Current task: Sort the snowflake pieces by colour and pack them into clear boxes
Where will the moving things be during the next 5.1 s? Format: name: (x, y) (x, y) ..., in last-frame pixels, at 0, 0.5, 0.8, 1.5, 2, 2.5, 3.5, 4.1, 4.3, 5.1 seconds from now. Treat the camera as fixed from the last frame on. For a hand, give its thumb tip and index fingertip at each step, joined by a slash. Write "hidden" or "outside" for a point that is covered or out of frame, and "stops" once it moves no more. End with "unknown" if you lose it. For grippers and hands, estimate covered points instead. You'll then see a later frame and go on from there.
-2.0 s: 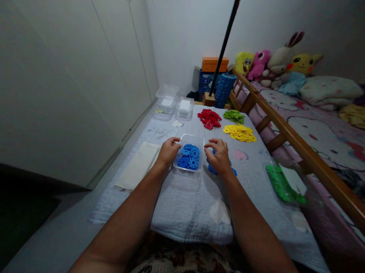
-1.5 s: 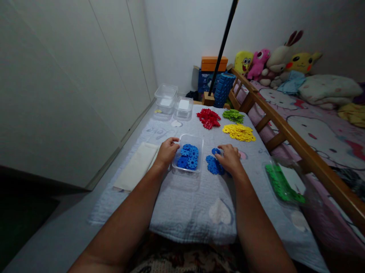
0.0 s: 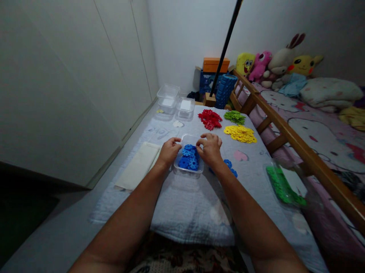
blue snowflake piece: (227, 164) (227, 164) (227, 163) (218, 151) (193, 144) hidden hidden hidden hidden hidden
blue snowflake piece: hidden (220, 162) (220, 162) (220, 162) (220, 162) (220, 162) (215, 151) (189, 148) (189, 147) hidden
right hand: (197, 146)/(196, 146) (224, 154)/(223, 152) (228, 165)/(227, 162) (221, 149)/(222, 149) (196, 144)/(194, 143) (210, 142)/(208, 140) (216, 149)/(219, 149) (193, 149)/(190, 147) (194, 149)/(190, 146) (214, 162)/(213, 159)

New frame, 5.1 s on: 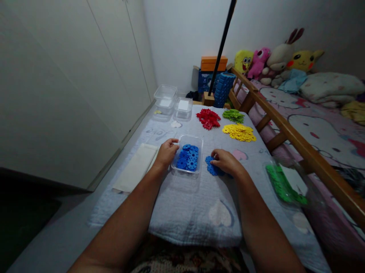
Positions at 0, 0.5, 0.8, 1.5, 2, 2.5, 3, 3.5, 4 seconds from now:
blue snowflake piece: (212, 162) (214, 156) (204, 144) hidden hidden hidden hidden hidden hidden
blue snowflake piece: (209, 159) (209, 159) (209, 159) (209, 159) (209, 159) (209, 158) (197, 144) (186, 147) hidden
right hand: (213, 162)/(211, 159) (215, 154)/(216, 155) (208, 145)/(208, 147) (199, 145)/(197, 146) (213, 152)/(213, 150) (212, 158)/(212, 157) (202, 143)/(203, 143) (190, 145)/(188, 144) (213, 150)/(211, 149)

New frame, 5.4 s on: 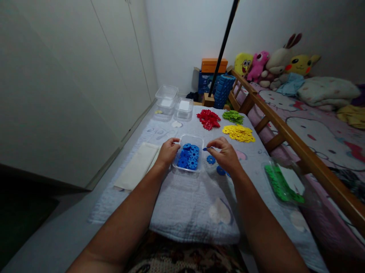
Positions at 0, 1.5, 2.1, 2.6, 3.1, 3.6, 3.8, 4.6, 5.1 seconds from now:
blue snowflake piece: (211, 160) (211, 160) (197, 146) (187, 149) hidden hidden hidden hidden hidden
blue snowflake piece: (221, 171) (221, 171) (221, 171) (221, 171) (221, 171) (222, 169) (218, 165) (197, 154) hidden
right hand: (207, 149)/(207, 149) (213, 160)/(213, 159) (201, 145)/(202, 146) (192, 148)/(190, 145) (222, 151)/(221, 149) (222, 170)/(221, 167) (220, 164)/(220, 165) (201, 156)/(196, 155) (229, 167)/(228, 163)

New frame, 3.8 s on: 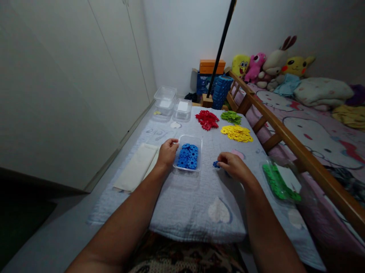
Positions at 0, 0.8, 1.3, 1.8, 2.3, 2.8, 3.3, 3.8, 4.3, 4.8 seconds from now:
clear plastic lid: hidden hidden hidden hidden hidden hidden (172, 149) (172, 149) (172, 143) (176, 124)
blue snowflake piece: (217, 165) (196, 155) hidden hidden hidden hidden hidden hidden hidden hidden
blue snowflake piece: (228, 173) (228, 173) (228, 173) (226, 169) (195, 154) hidden hidden hidden hidden hidden
left hand: (178, 145)/(179, 143) (182, 145)/(183, 144) (182, 144)/(183, 143) (182, 144)/(183, 143) (182, 144)/(183, 144) (180, 143)/(182, 144) (169, 145)/(169, 139) (164, 145)/(164, 143) (166, 140)/(167, 140) (163, 135)/(161, 135)
right hand: (218, 163)/(219, 164) (200, 156)/(195, 155) (227, 167)/(226, 163) (224, 166)/(224, 166) (200, 154)/(197, 155) (201, 153)/(198, 151) (208, 151)/(207, 152) stops

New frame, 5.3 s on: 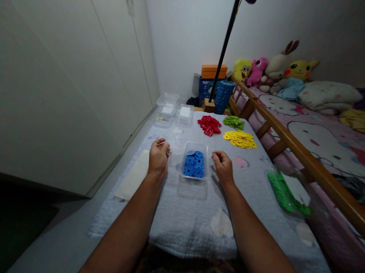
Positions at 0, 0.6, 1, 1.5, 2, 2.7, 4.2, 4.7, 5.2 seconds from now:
clear plastic lid: (182, 143) (193, 155) (194, 157) (195, 159) (195, 159) (195, 159) (195, 159) (195, 159) (193, 156)
left hand: (170, 144)/(164, 141) (180, 157)/(179, 148) (184, 161)/(185, 150) (184, 156)/(184, 150) (185, 157)/(184, 149) (181, 154)/(182, 148) (183, 156)/(182, 148) (185, 156)/(184, 147) (186, 153)/(183, 146)
right hand: (213, 155)/(212, 156) (205, 159)/(208, 153) (206, 161)/(208, 153) (204, 162)/(207, 152) (205, 162)/(207, 151) (205, 162)/(204, 156) (205, 164)/(205, 154) (204, 164)/(205, 155) (202, 160)/(205, 152)

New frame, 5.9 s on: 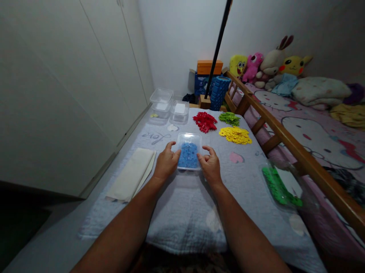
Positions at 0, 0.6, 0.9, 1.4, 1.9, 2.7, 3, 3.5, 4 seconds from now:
clear plastic box: (188, 153) (180, 146) (180, 145) (180, 142) (174, 135) stops
clear plastic lid: (188, 151) (180, 143) (180, 142) (180, 139) (174, 133) stops
pile of yellow snowflake pieces: (236, 136) (236, 136) (236, 136) (233, 134) (232, 135) (230, 136) (226, 141) (219, 155) (210, 161)
left hand: (180, 151)/(176, 144) (169, 143)/(167, 140) (171, 145)/(166, 139) (173, 146)/(168, 140) (167, 136)/(164, 134) stops
right hand: (198, 154)/(201, 149) (199, 161)/(198, 154) (213, 154)/(211, 149) (235, 129)/(242, 128) (236, 126)/(241, 127) (232, 132)/(235, 132) (229, 137)/(232, 136) (217, 151)/(218, 147) (214, 141)/(215, 140)

